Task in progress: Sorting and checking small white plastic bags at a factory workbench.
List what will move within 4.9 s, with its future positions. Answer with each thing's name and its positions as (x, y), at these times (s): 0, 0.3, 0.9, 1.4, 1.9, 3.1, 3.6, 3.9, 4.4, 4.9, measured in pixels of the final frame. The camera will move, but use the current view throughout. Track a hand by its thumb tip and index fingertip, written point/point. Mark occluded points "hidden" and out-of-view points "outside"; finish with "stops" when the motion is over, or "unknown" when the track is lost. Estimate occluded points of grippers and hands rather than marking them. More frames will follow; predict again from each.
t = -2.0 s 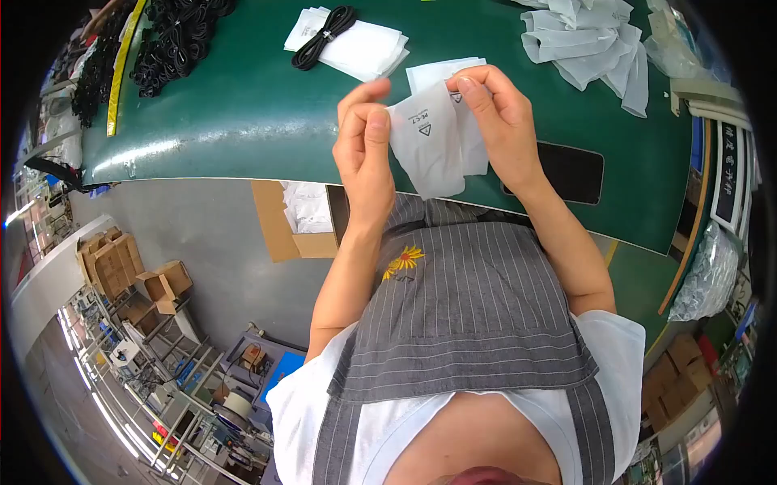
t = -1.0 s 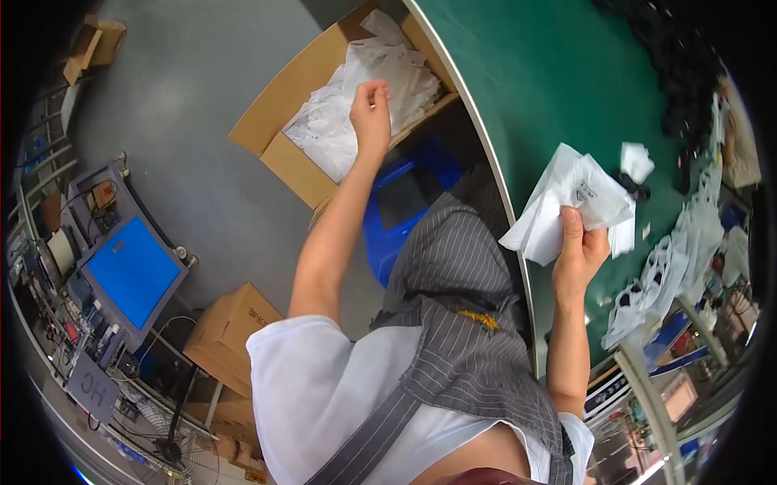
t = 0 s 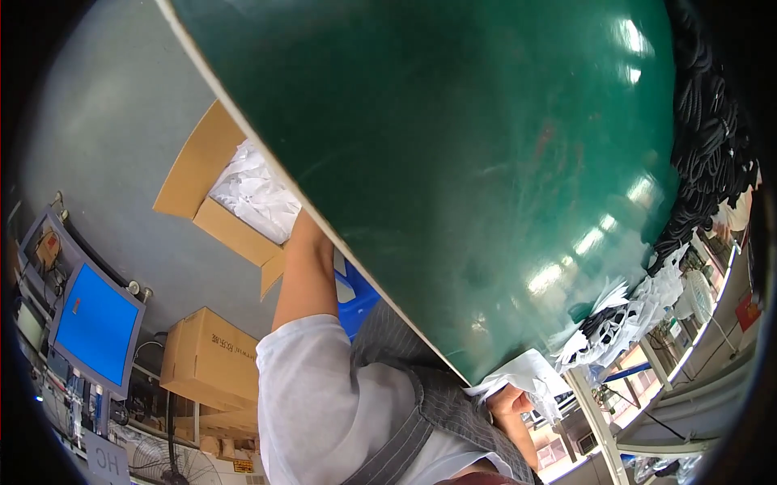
stack of flattened white plastic bags: (524, 378) (518, 366) (516, 374) (523, 404) hidden (520, 405) stops
bunch of crumpled white plastic bags: hidden hidden (275, 171) (391, 416) (541, 368) (550, 353) (558, 419) stops
small white plastic bag: hidden hidden hidden hidden hidden (525, 391) (531, 393) (531, 388) (540, 383) (520, 399)
left hand: (330, 190)/(321, 170) (351, 151)/(348, 132) (272, 183)/(268, 165) (365, 417)/(374, 388) (533, 363)/(537, 344) (524, 352)/(547, 327) (557, 382)/(566, 379) (557, 378)/(557, 371) (568, 373)/(564, 369) (585, 382)/(578, 375)
right hand: (505, 377)/(508, 360) (505, 372)/(504, 355) (511, 345)/(517, 334) (521, 376)/(520, 359) (531, 370)/(542, 357) (555, 380)/(558, 364) (544, 379)/(556, 367) (547, 377)/(560, 366) (560, 374)/(556, 368) (553, 377)/(545, 374)

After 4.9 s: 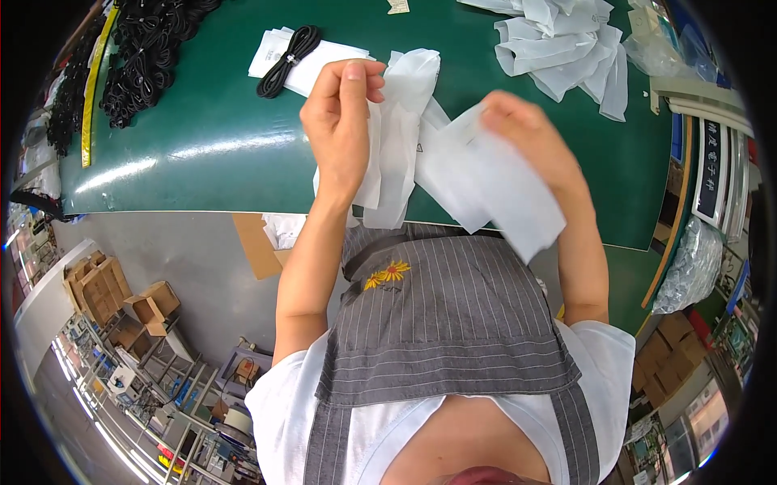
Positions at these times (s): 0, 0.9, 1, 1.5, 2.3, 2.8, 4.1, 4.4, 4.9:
small white plastic bag: (398, 145) (405, 158) (404, 160) (434, 140) (417, 129) (441, 148) hidden hidden hidden
small white plastic bag: hidden (308, 187) (308, 187) (308, 187) (308, 187) (308, 187) (400, 197) (416, 184) (415, 192)
left hand: (357, 65)/(379, 71) (381, 123)/(379, 101) (386, 121)/(380, 96) (397, 77)/(401, 74) (382, 50)/(392, 55) (419, 71)/(410, 64) (392, 156)/(390, 144) (393, 154)/(390, 147) (380, 144)/(378, 139)
right hand: (486, 105)/(484, 116) (423, 124)/(435, 124) (422, 123)/(435, 126) (450, 94)/(450, 96) (442, 182)/(437, 179) (466, 167)/(466, 159) (410, 164)/(420, 145) (427, 156)/(430, 147) (436, 155)/(429, 154)

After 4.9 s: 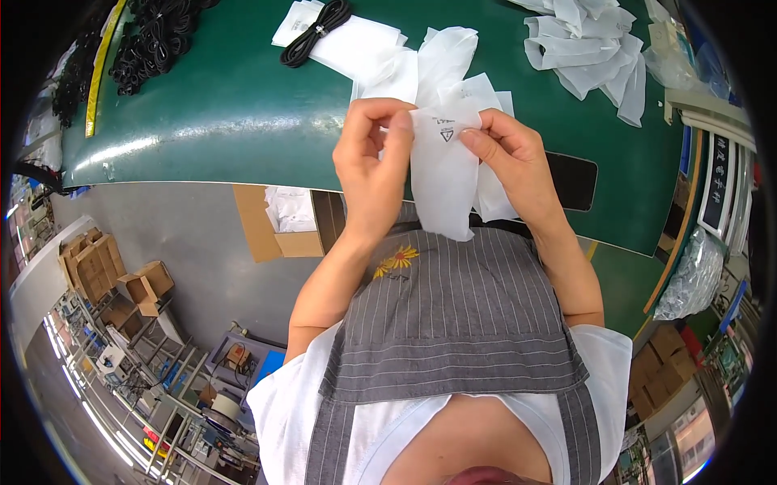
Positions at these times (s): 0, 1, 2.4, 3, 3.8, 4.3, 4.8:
small white plastic bag: (443, 170) (425, 119) (454, 154) (445, 175) (446, 166) (404, 162) (507, 153)
small white plastic bag: hidden (389, 158) (369, 104) (402, 208) hidden hidden hidden
left hand: (409, 119)/(408, 113) (377, 89)/(374, 71) (371, 57)/(353, 52) (396, 120)/(379, 106) (412, 129)/(406, 111) (354, 118)/(358, 107) (458, 84)/(444, 49)
right hand: (464, 135)/(457, 135) (419, 83)/(426, 70) (471, 116)/(461, 94) (450, 132)/(453, 110) (456, 129)/(450, 114) (469, 219)/(474, 210) (515, 161)/(532, 125)

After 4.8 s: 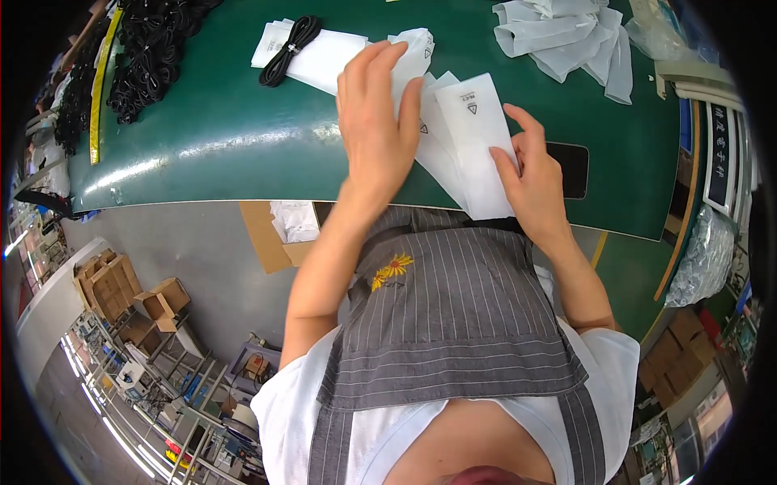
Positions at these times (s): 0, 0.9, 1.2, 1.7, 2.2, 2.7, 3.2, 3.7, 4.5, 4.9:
small white plastic bag: hidden (392, 132) (412, 149) (392, 149) (409, 155) (412, 170) (410, 172) (409, 175) (428, 173) (402, 160)
left hand: (421, 84)/(402, 52) (376, 83)/(375, 76) (388, 113)/(380, 96) (360, 104)/(358, 97) (365, 108)/(361, 102) (387, 109)/(396, 113) (374, 105)/(394, 121) (375, 107)/(392, 126) (368, 117)/(391, 131) (355, 104)/(369, 108)
right hand: (495, 153)/(509, 114) (401, 97)/(396, 78) (418, 103)/(415, 95) (448, 109)/(442, 104) (434, 111)/(432, 111) (429, 107)/(431, 91) (434, 109)/(433, 90) (439, 112)/(437, 102) (432, 95)/(428, 101) (427, 133)/(427, 136)

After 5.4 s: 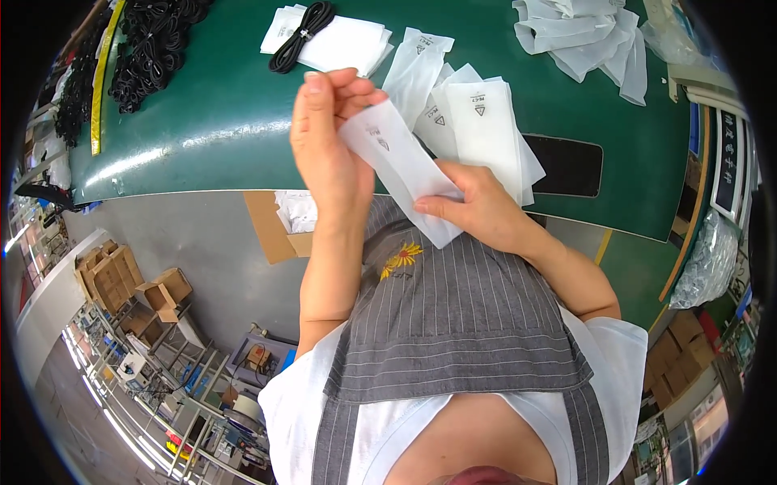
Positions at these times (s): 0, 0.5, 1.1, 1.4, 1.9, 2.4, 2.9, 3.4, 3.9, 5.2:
stack of flattened white plastic bags: (481, 133) (481, 133) (481, 133) (481, 133) (481, 133) (481, 133) (481, 133) (481, 133) (481, 133) (448, 89)
small white plastic bag: (403, 170) (395, 139) (358, 148) (370, 125) (378, 141) (362, 127) (337, 132) (338, 132) (346, 131) hidden
small white plastic bag: (413, 73) (413, 73) (404, 97) (415, 124) (425, 135) (392, 99) (373, 116) (372, 114) (388, 123) hidden
left hand: (315, 79)/(353, 78) (372, 110)/(398, 93) (310, 100)/(335, 85) (326, 88)/(354, 75) (327, 108)/(353, 97) (295, 95)/(322, 70) (242, 107)/(263, 73) (245, 105)/(267, 72) (258, 109)/(274, 79) (417, 99)/(413, 79)
right hand: (422, 201)/(419, 181) (414, 157)/(422, 142) (422, 38)/(440, 36) (409, 67)/(421, 57) (424, 78)/(428, 67) (396, 143)/(393, 125) (434, 186)/(424, 138) (449, 165)/(438, 123) (467, 170)/(460, 150) (453, 80)/(451, 59)

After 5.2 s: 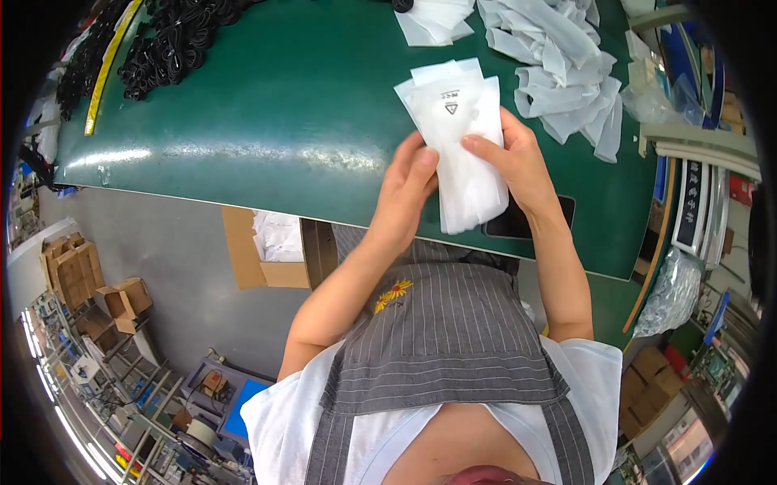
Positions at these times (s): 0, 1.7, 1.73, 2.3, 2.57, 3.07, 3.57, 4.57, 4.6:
stack of flattened white plastic bags: (459, 143) outside outside hidden hidden hidden hidden hidden hidden
bunch of crumpled white plastic bags: hidden hidden hidden hidden hidden hidden hidden (239, 203) (262, 181)
left hand: (432, 148)/(424, 128) (409, 39)/(400, 19) (408, 39)/(399, 19) (209, 179)/(207, 161) (252, 197)/(242, 192) (277, 153)/(275, 152) (307, 173)/(303, 173) (253, 213)/(238, 193) (277, 198)/(260, 175)
right hand: (465, 136)/(463, 117) outside outside outside (237, 154)/(216, 143) (236, 180)/(231, 161) (235, 188)/(229, 172) (266, 209)/(239, 148) (288, 209)/(260, 137)

